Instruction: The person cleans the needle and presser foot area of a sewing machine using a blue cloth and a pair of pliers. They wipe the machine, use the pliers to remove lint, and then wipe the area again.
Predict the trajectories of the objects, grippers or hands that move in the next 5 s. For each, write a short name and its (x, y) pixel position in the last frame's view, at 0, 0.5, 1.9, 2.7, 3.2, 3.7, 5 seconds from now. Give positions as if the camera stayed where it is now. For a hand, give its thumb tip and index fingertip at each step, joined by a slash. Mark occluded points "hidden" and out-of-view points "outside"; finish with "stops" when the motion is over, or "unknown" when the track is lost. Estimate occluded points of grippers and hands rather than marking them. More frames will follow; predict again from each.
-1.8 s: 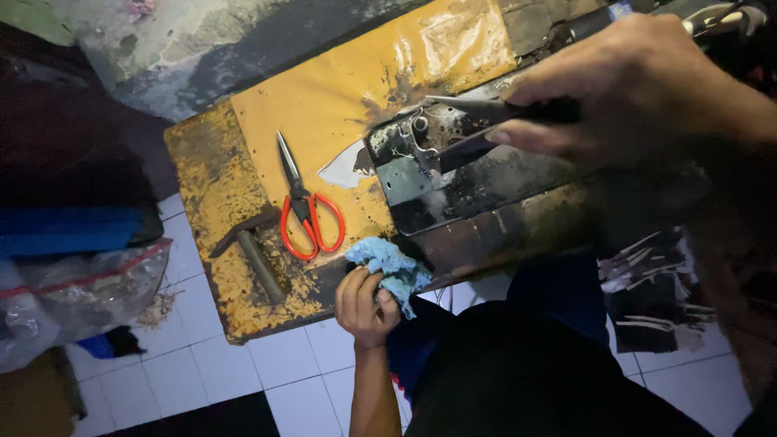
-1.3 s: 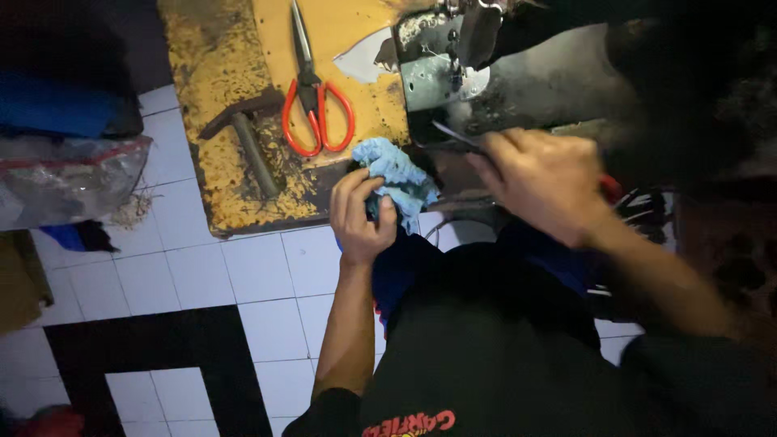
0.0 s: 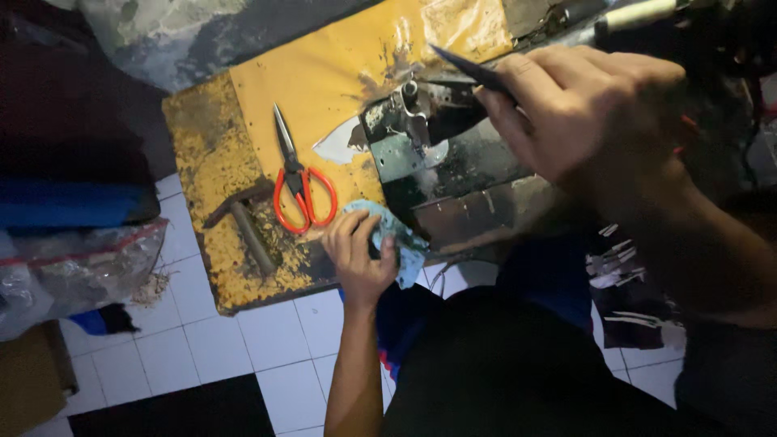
red-handled scissors: (510, 89) (509, 79) (492, 75) (554, 50) (560, 53) (559, 32) outside
left hand: (391, 233)/(375, 216) (389, 232)/(378, 220) (391, 230)/(383, 222) stops
right hand: (485, 90)/(512, 72) (493, 103)/(520, 63) (490, 92)/(511, 70) (526, 73)/(543, 50) (529, 77)/(546, 52) (527, 55)/(542, 26) (535, 16)/outside

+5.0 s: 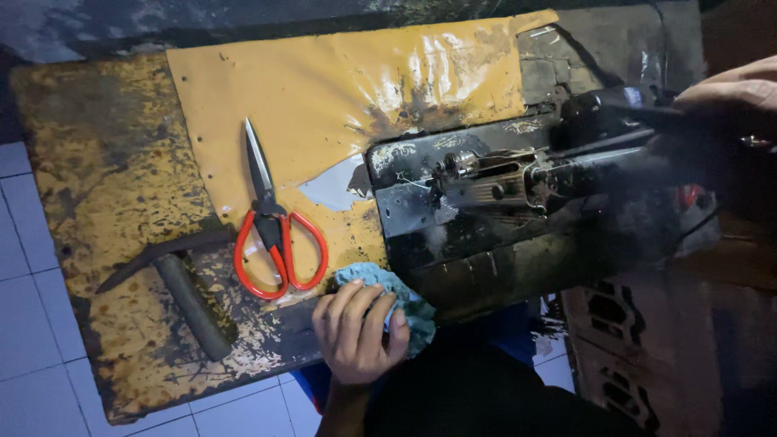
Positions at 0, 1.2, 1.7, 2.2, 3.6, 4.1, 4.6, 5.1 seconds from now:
blue cloth: (393, 303) (394, 303) (395, 301) (403, 306) (412, 309) (409, 313) stops
red-handled scissors: (680, 124) (649, 124) (657, 120) (670, 164) (743, 125) (665, 198) (636, 239) (628, 235)
right hand: (620, 126)/(643, 91) (608, 91)/(629, 46) (619, 90)/(638, 44) (657, 192)/(675, 148) (724, 149)/(743, 141) (646, 206)/(664, 188) (617, 231)/(631, 215) (611, 224)/(619, 211)

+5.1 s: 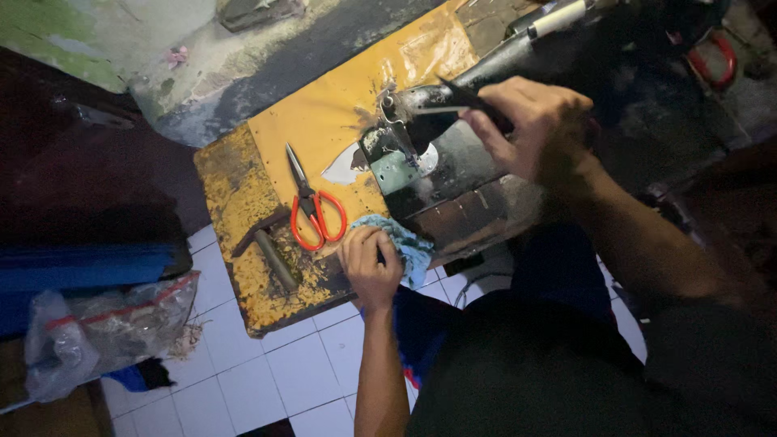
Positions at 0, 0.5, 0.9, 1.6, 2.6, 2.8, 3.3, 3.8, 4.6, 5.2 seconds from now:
blue cloth: (399, 246) (399, 247) (400, 248) (385, 246) (355, 227) (350, 231) (336, 236) (341, 233) (313, 215) (370, 97)
red-handled scissors: (495, 114) (497, 118) (487, 116) (462, 219) (478, 219) (451, 224) (437, 220) (421, 217) (500, 177) (505, 185)
left hand: (381, 233)/(380, 231) (381, 234)/(381, 231) (381, 234)/(381, 231) (375, 253)/(356, 236) (347, 247)/(336, 238) (342, 249)/(334, 237) (323, 255)/(315, 241) (326, 254)/(321, 235) (311, 236)/(294, 223) (381, 109)/(379, 107)
right hand: (465, 109)/(480, 99) (464, 114)/(478, 104) (453, 113)/(467, 99) (441, 222)/(454, 210) (455, 217)/(466, 203) (432, 225)/(443, 210) (420, 224)/(431, 212) (404, 225)/(416, 211) (480, 183)/(493, 167) (481, 183)/(494, 162)

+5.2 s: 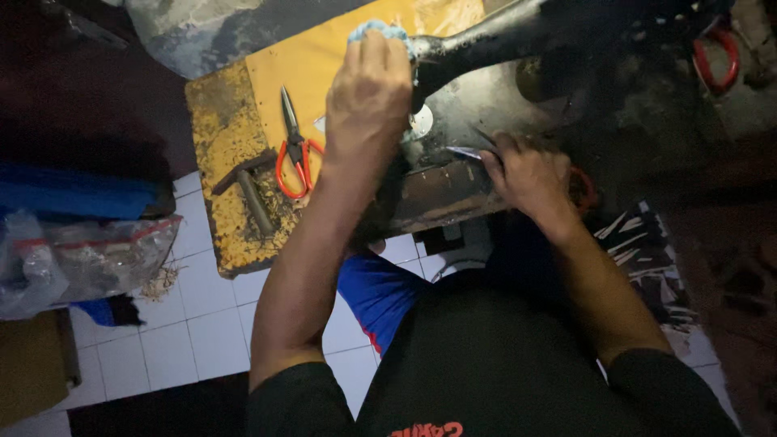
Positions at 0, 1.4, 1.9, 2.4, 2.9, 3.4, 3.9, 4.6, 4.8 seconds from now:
blue cloth: (380, 39) (396, 32) (350, 61) (401, 25) (373, 61) (399, 16) (343, 44) (363, 75) (379, 74)
left hand: (389, 53)/(388, 51) (387, 61)/(397, 47) (349, 68)/(335, 24) (380, 65)/(403, 41) (352, 99)/(378, 39) (394, 67)/(409, 55) (328, 69)/(352, 50) (353, 98)/(364, 42) (365, 113)/(383, 56)
right hand: (481, 153)/(498, 135) (490, 152)/(505, 133) (495, 154)/(507, 136) (495, 154)/(509, 136) (496, 154)/(511, 136) (498, 152)/(511, 135) (497, 154)/(512, 139) (493, 155)/(507, 142) (481, 145)/(495, 131)

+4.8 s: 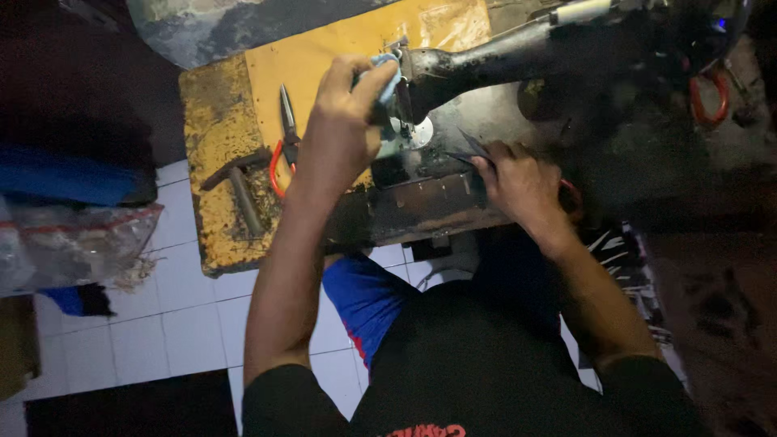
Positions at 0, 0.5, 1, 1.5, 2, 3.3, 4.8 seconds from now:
blue cloth: (386, 83) (385, 147) (426, 169) (450, 114) (410, 78) (423, 92) (413, 76)
left hand: (369, 119)/(393, 65) (375, 153)/(366, 133) (425, 193)/(415, 137) (421, 162)/(421, 140) (365, 156)/(368, 142) (331, 196)/(331, 187) (339, 199)/(337, 187)
right hand: (475, 160)/(489, 148) (467, 166)/(488, 145) (444, 211)/(435, 161) (473, 117)/(459, 92) (419, 98)/(408, 74) (435, 81)/(420, 71) (425, 73)/(397, 58)

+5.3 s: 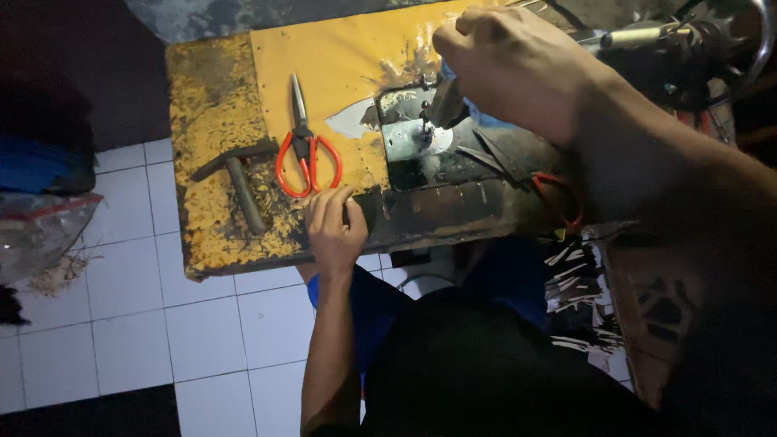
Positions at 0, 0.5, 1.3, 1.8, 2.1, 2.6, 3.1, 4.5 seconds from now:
blue cloth: (478, 107) (476, 103) (471, 97) (472, 95) (509, 94) (476, 95) (462, 91) (483, 106)
right hand: (463, 68)/(464, 56) (481, 48)/(486, 29) (465, 78)/(450, 73) (482, 88)/(461, 70) (517, 66)/(516, 40) (463, 77)/(463, 53) (459, 83)/(457, 63) (479, 69)/(465, 47)

